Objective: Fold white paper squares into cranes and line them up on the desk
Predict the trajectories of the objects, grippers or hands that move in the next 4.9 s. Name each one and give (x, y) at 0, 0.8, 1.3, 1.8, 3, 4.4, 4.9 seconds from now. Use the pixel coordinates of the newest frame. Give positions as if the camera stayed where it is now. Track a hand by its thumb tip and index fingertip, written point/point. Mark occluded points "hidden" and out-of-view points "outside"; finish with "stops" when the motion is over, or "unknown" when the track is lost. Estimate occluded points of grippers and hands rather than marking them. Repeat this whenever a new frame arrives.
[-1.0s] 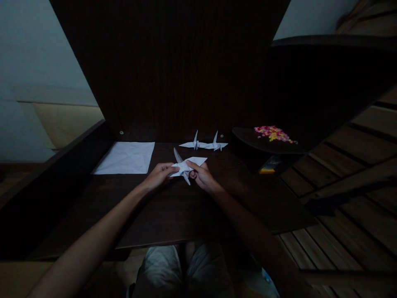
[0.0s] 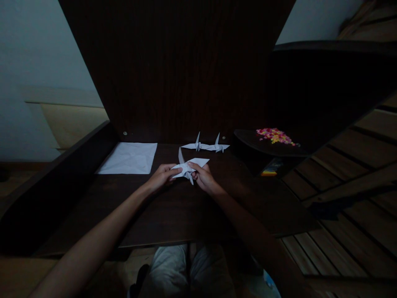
white paper crane: (187, 169) (182, 162) (182, 162) (183, 162) (182, 166) (180, 169) (179, 168)
left hand: (183, 169)/(181, 175) (179, 166)/(181, 166) (180, 167)/(180, 168) (176, 165)/(176, 160) (175, 167)/(178, 166) (174, 164)/(173, 167) (174, 163)/(173, 165)
right hand: (189, 163)/(191, 166) (198, 158)/(196, 160) (189, 167)/(186, 164) (192, 163)/(188, 163) (191, 166)/(187, 168) (189, 164)/(189, 164) (189, 164)/(188, 165)

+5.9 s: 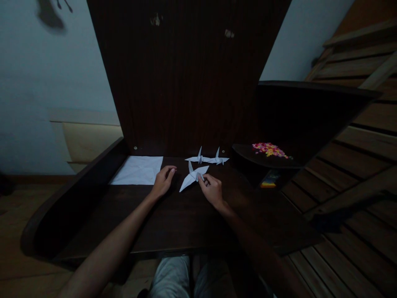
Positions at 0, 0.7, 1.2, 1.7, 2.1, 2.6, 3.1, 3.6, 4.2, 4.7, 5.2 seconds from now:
white paper crane: (194, 175) (202, 181) (198, 183) (199, 184) (203, 181) (218, 176) (225, 169) (222, 168) stops
left hand: (175, 170)/(177, 169) (190, 190)/(195, 182) (186, 189)/(194, 184) (182, 186)/(192, 182) (187, 188)/(191, 174) (186, 187)/(187, 169) (186, 186)/(187, 174) (186, 186)/(188, 174) (171, 174)/(169, 167) (161, 173)/(157, 171) (160, 172)/(155, 171)
right hand: (200, 177)/(200, 181) (206, 182)/(206, 187) (200, 183)/(201, 188) (202, 185)/(202, 190) (204, 186)/(203, 190) (221, 178)/(221, 182) (227, 170)/(228, 172) (221, 170)/(225, 172) (222, 177)/(224, 176) (223, 176)/(224, 177) (223, 177)/(224, 184)

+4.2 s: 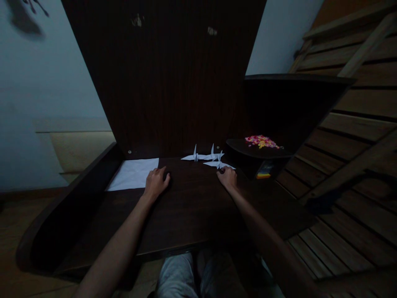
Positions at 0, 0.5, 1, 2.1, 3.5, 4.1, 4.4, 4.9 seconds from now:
left hand: (169, 174)/(166, 168) (159, 174)/(154, 174) (157, 173)/(152, 174) stops
right hand: (219, 172)/(221, 171) (220, 171)/(221, 172) (220, 172)/(222, 179) (217, 154)/(215, 154) (215, 153)/(220, 147) (220, 163)/(222, 155) (218, 163)/(222, 155) (187, 173)/(187, 174)

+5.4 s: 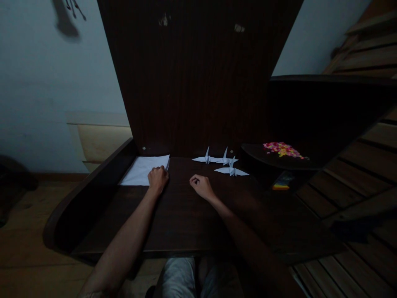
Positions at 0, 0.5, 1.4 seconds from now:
white paper square: (146, 170) (147, 164) (204, 200)
left hand: (166, 172)/(163, 171) (166, 165)/(166, 165) (200, 200)/(200, 190)
right hand: (192, 182)/(190, 183) (192, 179)/(191, 181) (213, 188)/(211, 184)

